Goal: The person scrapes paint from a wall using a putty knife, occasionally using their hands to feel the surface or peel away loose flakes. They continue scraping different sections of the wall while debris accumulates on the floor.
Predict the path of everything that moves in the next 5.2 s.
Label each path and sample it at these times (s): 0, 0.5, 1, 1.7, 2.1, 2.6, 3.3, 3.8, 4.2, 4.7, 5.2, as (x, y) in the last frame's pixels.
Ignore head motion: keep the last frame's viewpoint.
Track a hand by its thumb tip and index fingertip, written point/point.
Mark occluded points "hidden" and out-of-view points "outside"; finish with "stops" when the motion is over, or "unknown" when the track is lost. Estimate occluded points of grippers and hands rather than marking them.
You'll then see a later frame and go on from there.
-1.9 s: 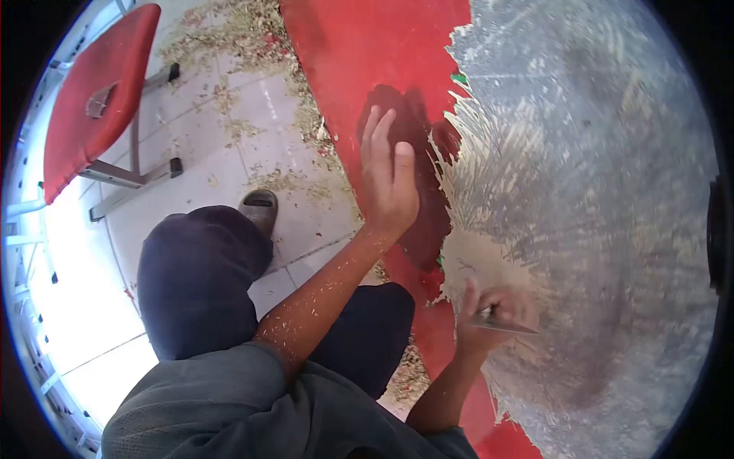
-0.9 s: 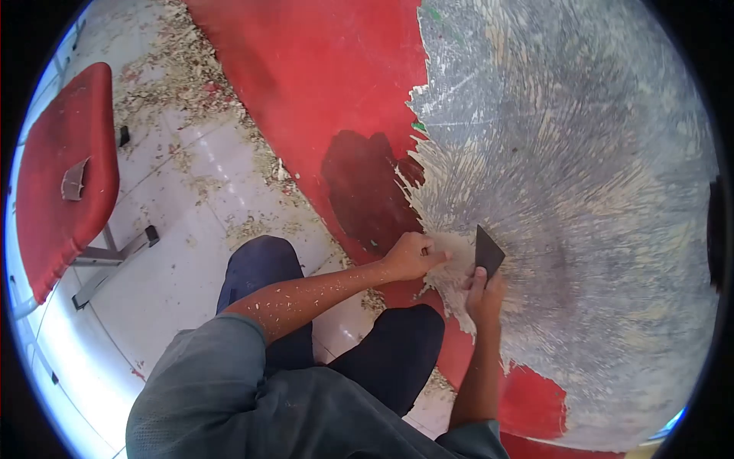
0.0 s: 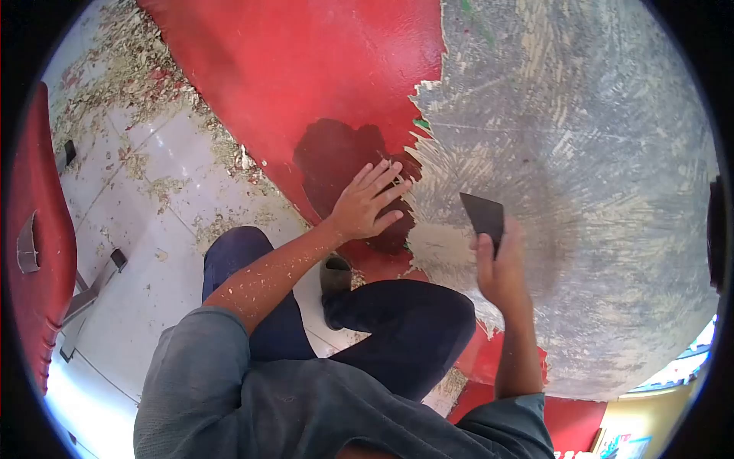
putty knife: (487, 223) (435, 223) (441, 221) (441, 221) (437, 210) (432, 214) (436, 220) (441, 218) (431, 203) (437, 211) (443, 213)
left hand: (399, 213)/(406, 182) (427, 204)/(433, 220) (428, 197)/(442, 211) (429, 198)/(441, 213) (428, 188)/(438, 205) (422, 189)/(432, 206) (421, 189)/(432, 206) (429, 190)/(441, 205) (421, 177)/(433, 194) (426, 182)/(435, 200) (432, 178)/(441, 199)
right hand: (486, 237)/(491, 214) (430, 229)/(445, 215) (433, 225)/(450, 208) (431, 228)/(449, 212) (428, 215)/(447, 202) (421, 217)/(441, 203) (424, 222)/(439, 207) (429, 220)/(443, 205) (419, 206)/(442, 192) (423, 213)/(441, 199) (433, 217)/(452, 202)

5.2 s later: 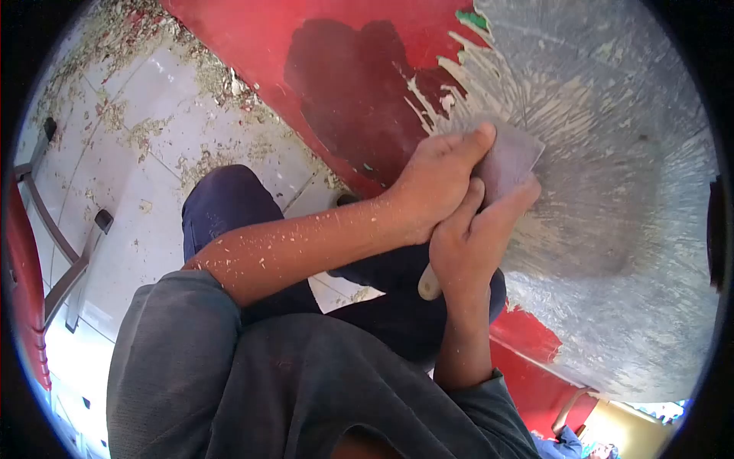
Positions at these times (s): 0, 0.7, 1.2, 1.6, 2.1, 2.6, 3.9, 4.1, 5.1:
putty knife: (494, 178) (475, 130) (482, 160) (482, 150) (471, 133) (470, 136) (479, 166) (475, 155) (474, 170)
left hand: (483, 117)/(494, 155) (473, 95)/(483, 130) (464, 98)/(478, 133) (465, 105)/(490, 140) (461, 90)/(477, 124) (454, 84)/(480, 118) (464, 119)/(484, 147) (461, 115)/(483, 144) (460, 124)/(478, 154)
right hand: (478, 182)/(509, 162) (464, 151)/(496, 129) (462, 152)/(495, 131) (466, 162)/(495, 141) (455, 144)/(484, 126) (458, 146)/(491, 123) (462, 181)/(496, 159) (461, 164)/(492, 145) (443, 162)/(469, 130)

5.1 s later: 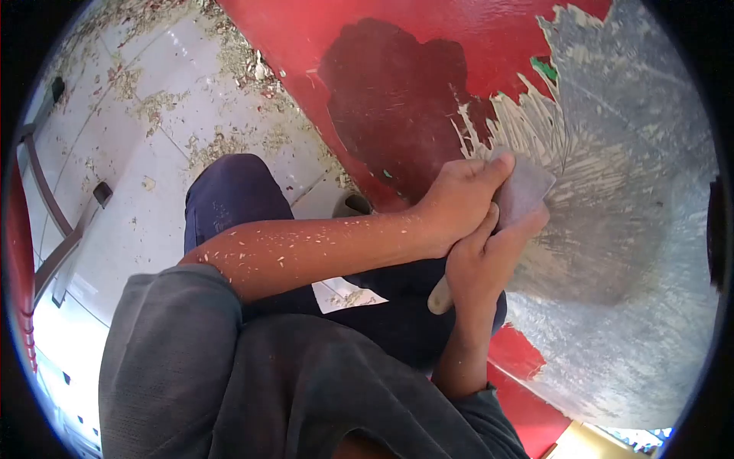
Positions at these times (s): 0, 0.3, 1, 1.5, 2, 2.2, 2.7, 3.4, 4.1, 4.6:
putty knife: (509, 204) (511, 199) (512, 184) (510, 187) (502, 168) (497, 163) (499, 198) (504, 196) (502, 189) (504, 200)
left hand: (502, 157)/(511, 187) (501, 145)/(506, 177) (503, 139)/(513, 169) (498, 123)/(498, 163) (494, 129)/(504, 165) (491, 121)/(502, 162) (489, 153)/(502, 179) (490, 154)/(491, 191) (491, 147)/(494, 179) (492, 151)/(494, 188)
right hand: (486, 195)/(513, 168) (494, 198)/(524, 185) (498, 188)/(535, 173) (494, 186)/(522, 171) (486, 178)/(516, 160) (481, 168)/(509, 152) (484, 201)/(514, 187) (486, 203)/(514, 188) (487, 195)/(518, 180) (488, 190)/(514, 171)

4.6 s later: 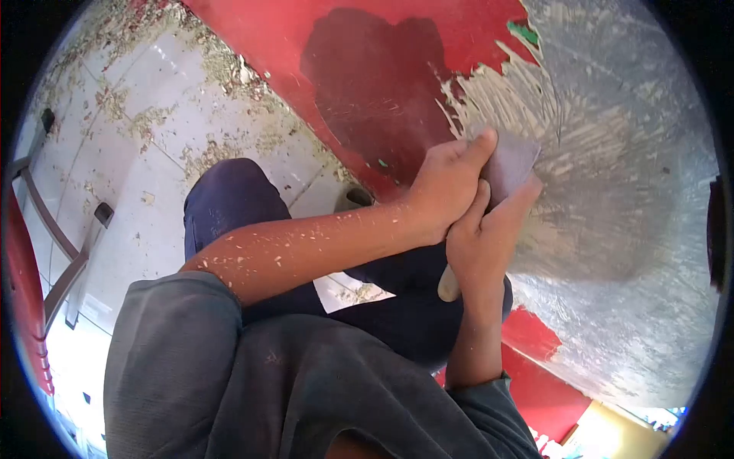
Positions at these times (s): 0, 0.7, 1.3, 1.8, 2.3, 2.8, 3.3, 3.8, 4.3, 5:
putty knife: (500, 178) (425, 208) (452, 73) (363, 207) (376, 211) (374, 220) (386, 217) (382, 202) (538, 172) (544, 183)
left hand: (482, 128)/(488, 167) (371, 43)/(358, 7) (359, 57)/(353, 18) (307, 39)/(283, 7) (302, 32)/(274, 5) (473, 71)/outside (503, 104)/(484, 25) (400, 3)/(425, 22) (530, 146)/(529, 147) (543, 126)/(540, 157)
right hand: (480, 169)/(507, 146) (449, 229)/(440, 211) (458, 119)/(468, 112) (402, 228)/(379, 206) (411, 239)/(396, 209) (418, 240)/(390, 203) (421, 244)/(404, 204) (410, 224)/(404, 195) (519, 197)/(544, 167) (522, 200)/(548, 168)

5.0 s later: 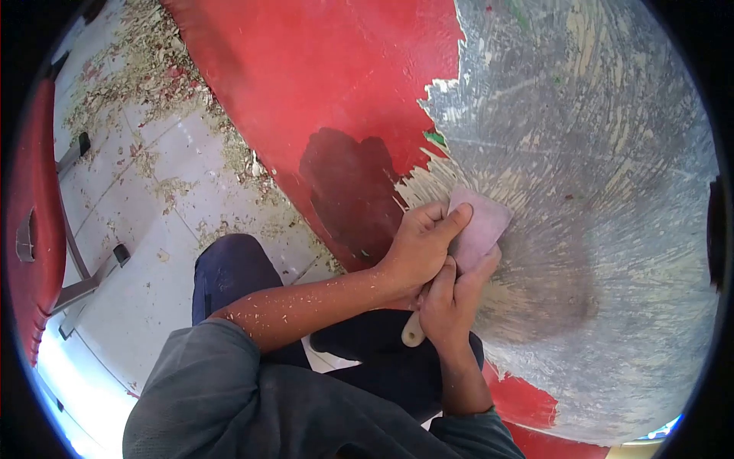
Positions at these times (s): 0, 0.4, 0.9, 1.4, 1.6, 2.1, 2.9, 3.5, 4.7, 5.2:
putty knife: (469, 243) (468, 234) (466, 243) (462, 240) (450, 229) (450, 244) (435, 250) (434, 261) (417, 234) (418, 233)
left hand: (461, 201)/(464, 225) (459, 203)/(461, 228) (461, 205)/(462, 230) (454, 206)/(461, 226) (443, 204)/(448, 222) (445, 203)/(449, 231) (426, 212)/(439, 230) (425, 228)/(436, 244) (407, 201)/(423, 218) (405, 198)/(419, 215)
right hand: (451, 259)/(474, 232) (443, 253)/(472, 228) (448, 259)/(477, 236) (440, 253)/(472, 231) (427, 245)/(458, 222) (432, 260)/(465, 238) (421, 268)/(447, 243) (422, 277)/(448, 251) (404, 257)/(431, 234) (401, 253)/(432, 227)

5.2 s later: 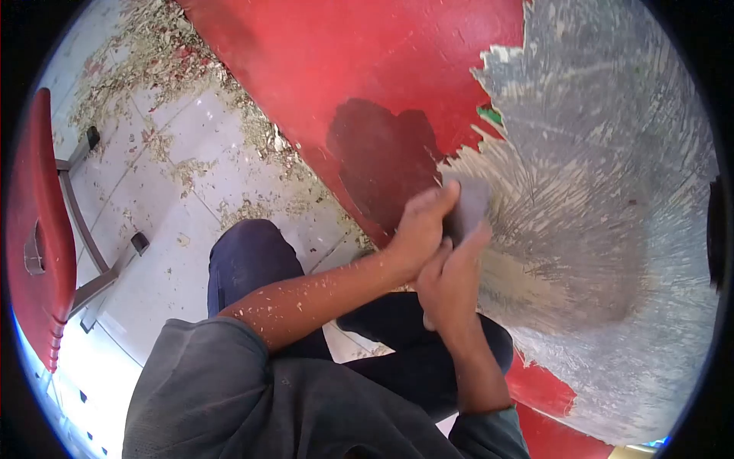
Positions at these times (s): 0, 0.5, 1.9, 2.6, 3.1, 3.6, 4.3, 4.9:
putty knife: (462, 220) (466, 223) (468, 213) (460, 213) (477, 255) hidden (610, 438) (417, 323)
left hand: (449, 180)/(464, 200) (453, 182)/(469, 205) (454, 174)/(459, 202) (447, 177)/(465, 196) (427, 180)/(423, 150) (454, 222)/(456, 175) unknown
right hand: (443, 243)/(478, 214) (449, 244)/(477, 217) (444, 225)/(471, 194) (445, 238)/(471, 211) (474, 287)/(490, 257) unknown

